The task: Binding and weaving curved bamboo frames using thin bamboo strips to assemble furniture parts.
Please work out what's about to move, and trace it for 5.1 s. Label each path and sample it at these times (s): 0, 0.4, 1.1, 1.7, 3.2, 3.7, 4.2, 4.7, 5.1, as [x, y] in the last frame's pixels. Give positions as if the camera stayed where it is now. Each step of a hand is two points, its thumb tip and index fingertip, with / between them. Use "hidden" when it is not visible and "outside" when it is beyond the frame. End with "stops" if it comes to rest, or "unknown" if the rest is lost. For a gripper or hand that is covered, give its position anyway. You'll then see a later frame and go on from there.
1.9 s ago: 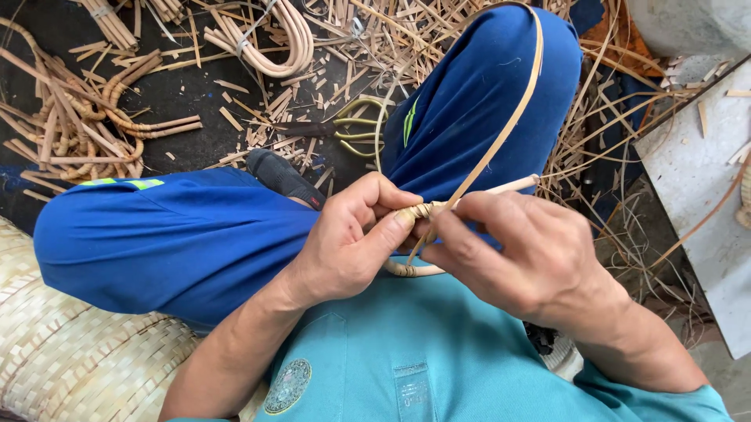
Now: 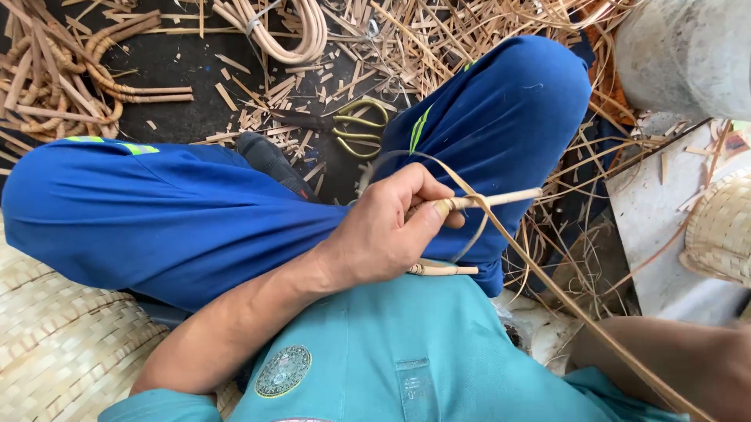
U-shaped bamboo frame: [446, 206] [446, 211] [452, 211] [454, 215] [458, 234] [455, 229] [442, 176] [399, 91] [414, 92]
thin bamboo binding strip: [563, 299] [566, 257] [581, 241] [570, 209] [505, 239] [475, 226] [541, 124] [437, 190] [434, 208]
left hand: [444, 210]/[450, 209] [446, 214]/[456, 210] [445, 212]/[456, 206] [448, 216]/[459, 210] [456, 235]/[469, 229] [454, 229]/[462, 228] [427, 188]/[438, 169] [384, 100]/[389, 88] [398, 103]/[404, 96]

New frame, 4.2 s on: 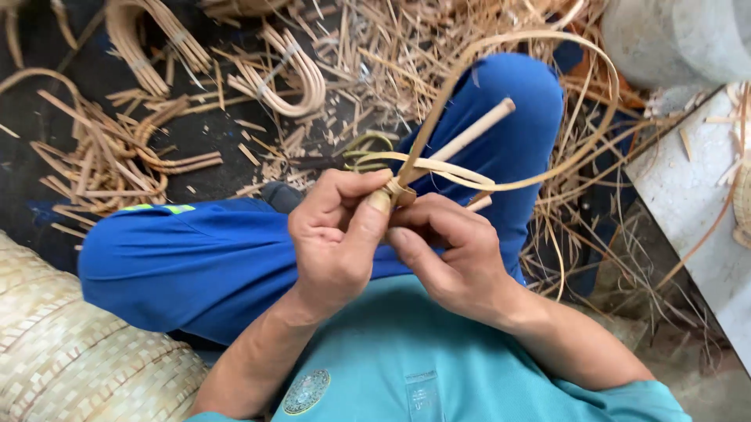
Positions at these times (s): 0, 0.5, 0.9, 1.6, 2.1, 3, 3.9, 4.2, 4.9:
U-shaped bamboo frame: [393, 191] [344, 127] [356, 126] [394, 160] [412, 180] [413, 183] [378, 176] [373, 175] [365, 168]
thin bamboo binding strip: [469, 129] [406, 203] [418, 221] [440, 186] [482, 198] [494, 194] [419, 127] [391, 118] [385, 106]
left hand: [382, 203]/[388, 185] [333, 137]/[335, 127] [345, 137]/[349, 130] [384, 174]/[385, 158] [403, 195]/[404, 171] [399, 202]/[406, 178] [366, 186]/[371, 162] [361, 187]/[363, 159] [352, 180]/[353, 156]
right hand: [396, 241]/[393, 229] [462, 287]/[469, 287] [552, 334]/[563, 328] [404, 239]/[404, 225] [509, 226]/[529, 192] [556, 275]/[561, 238] [457, 148]/[438, 123] [424, 155]/[381, 103] [411, 142]/[400, 123]

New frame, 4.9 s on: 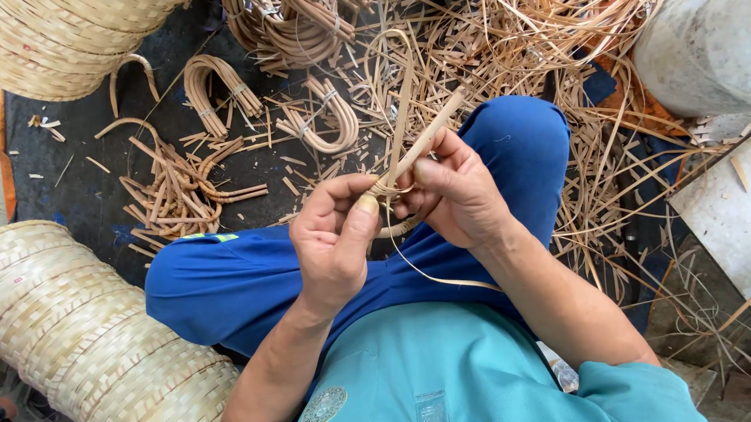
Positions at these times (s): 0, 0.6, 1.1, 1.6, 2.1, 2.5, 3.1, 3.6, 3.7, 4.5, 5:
U-shaped bamboo frame: [380, 191] [381, 196] [389, 197] [415, 213] [410, 201] [412, 215] [415, 222] [421, 224] [419, 223] [444, 242] [431, 236]
thin bamboo binding strip: [399, 135] [389, 136] [421, 139] [427, 170] [474, 205] [489, 188] [485, 168] [495, 174] [494, 173] [499, 204] [482, 187]
left hand: [368, 202]/[370, 180] [370, 206]/[375, 186] [379, 204]/[386, 183] [411, 224]/[419, 206] [399, 214]/[405, 198] [401, 231]/[405, 211] [405, 238]/[408, 216] [410, 241]/[412, 221] [410, 240]/[412, 220] [426, 257]/[432, 238] [417, 252]/[423, 232]
right hand: [423, 167]/[414, 150] [401, 141]/[392, 135] [465, 163]/[454, 157] [414, 140]/[417, 67] [548, 192]/[576, 175] [557, 135]/[548, 133] [565, 96]/[544, 114] [599, 137]/[573, 148] [603, 145]/[577, 150] [525, 103]/[511, 107] [548, 85]/[515, 61]

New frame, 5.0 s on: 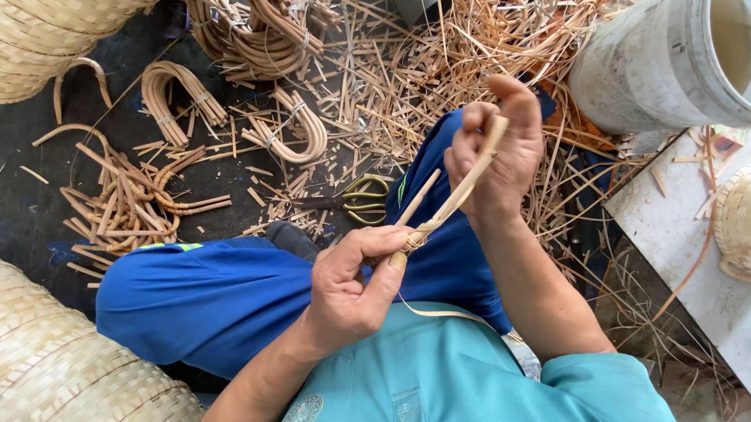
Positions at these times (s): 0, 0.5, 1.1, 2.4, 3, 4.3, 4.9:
U-shaped bamboo frame: [412, 241] [392, 222] [376, 221] [394, 224] [406, 227] [407, 230] [411, 245]
thin bamboo binding strip: [458, 193] [415, 174] [419, 184] [415, 194] [437, 192] [431, 228] [433, 235]
left hand: [398, 257]/[404, 238] [380, 242]/[381, 221] [366, 234]/[368, 213] [385, 235]/[381, 220] [400, 238]/[399, 220] [401, 241]/[407, 214] [407, 254]/[415, 217]
right hand: [513, 101]/[482, 79] [426, 148]/[416, 126] [464, 132]/[458, 106] [445, 150]/[403, 143] [455, 238]/[458, 227] [443, 247]/[449, 240] [437, 251]/[447, 253]

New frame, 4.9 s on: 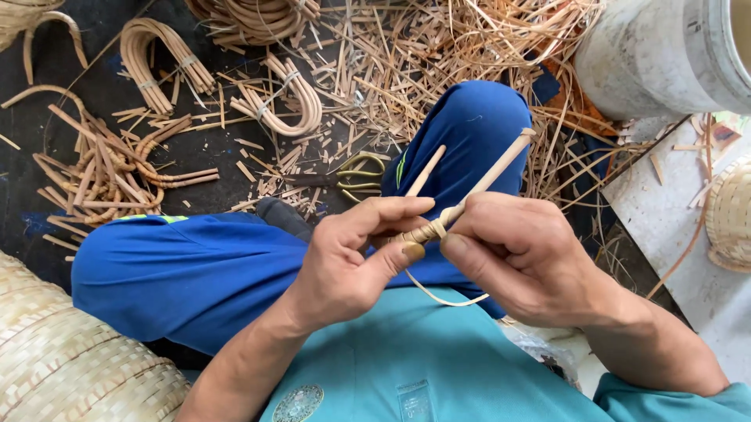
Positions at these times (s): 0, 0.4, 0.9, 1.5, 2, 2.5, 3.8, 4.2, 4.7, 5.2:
U-shaped bamboo frame: [420, 234] [386, 190] [405, 198] [413, 210] [416, 212] [384, 193] [398, 214] [373, 217] [360, 224] [323, 270]
thin bamboo binding strip: [444, 225] [414, 183] [428, 184] [435, 191] [436, 206] [401, 187] [396, 191] [366, 190] [351, 206] [326, 305]
left hand: [415, 244]/[425, 206] [378, 197]/[389, 170] [395, 214]/[402, 183] [408, 229]/[413, 197] [410, 224]/[418, 197] [375, 199]/[382, 175] [398, 225]/[398, 204] [381, 229]/[369, 212] [357, 265]/[343, 232] [286, 340]/[316, 308]
right hand: [449, 241]/[458, 244] [427, 216]/[426, 205] [432, 203]/[427, 192] [441, 216]/[433, 204] [463, 211]/[460, 199] [415, 194]/[408, 195] [422, 215]/[411, 197] [389, 212]/[377, 200] [377, 195]/[364, 192] [336, 316]/[338, 311]

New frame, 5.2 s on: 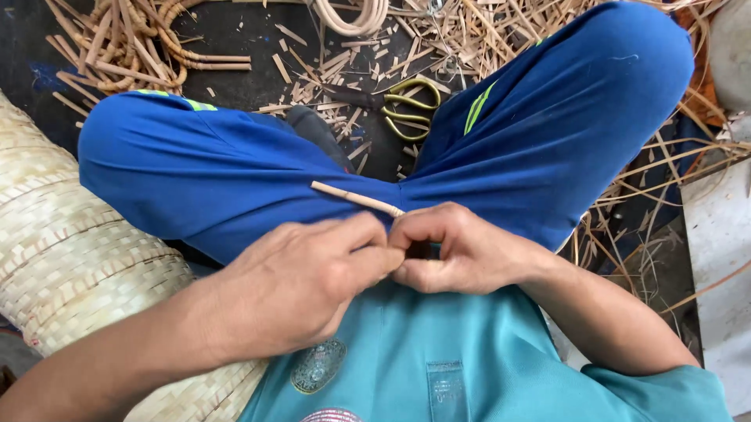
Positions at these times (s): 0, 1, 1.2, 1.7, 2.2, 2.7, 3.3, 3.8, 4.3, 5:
U-shaped bamboo frame: [401, 220] [433, 244] [440, 250] [462, 268] [463, 272] [457, 250] [467, 287] [447, 247] [475, 275] [465, 229]
thin bamboo binding strip: [397, 260] [392, 298] [392, 305] [420, 319] [418, 327] [417, 325] [430, 341] [421, 286] [444, 332] [479, 216]
left hand: [352, 289]/[393, 263] [372, 294]/[393, 292] [373, 298]/[402, 294] [398, 314]/[435, 306] [389, 322]/[429, 316] [388, 318]/[426, 316] [389, 343]/[421, 337] [394, 295]/[412, 281] [433, 343]/[417, 323] [487, 248]/[436, 165]
right hand: [401, 273]/[401, 268] [417, 321]/[452, 290] [428, 309]/[468, 294] [465, 324]/[506, 303] [468, 332]/[505, 307] [455, 338]/[478, 322] [483, 357]/[536, 328] [456, 304]/[477, 283] [452, 368]/[499, 337] [489, 241]/[479, 255]

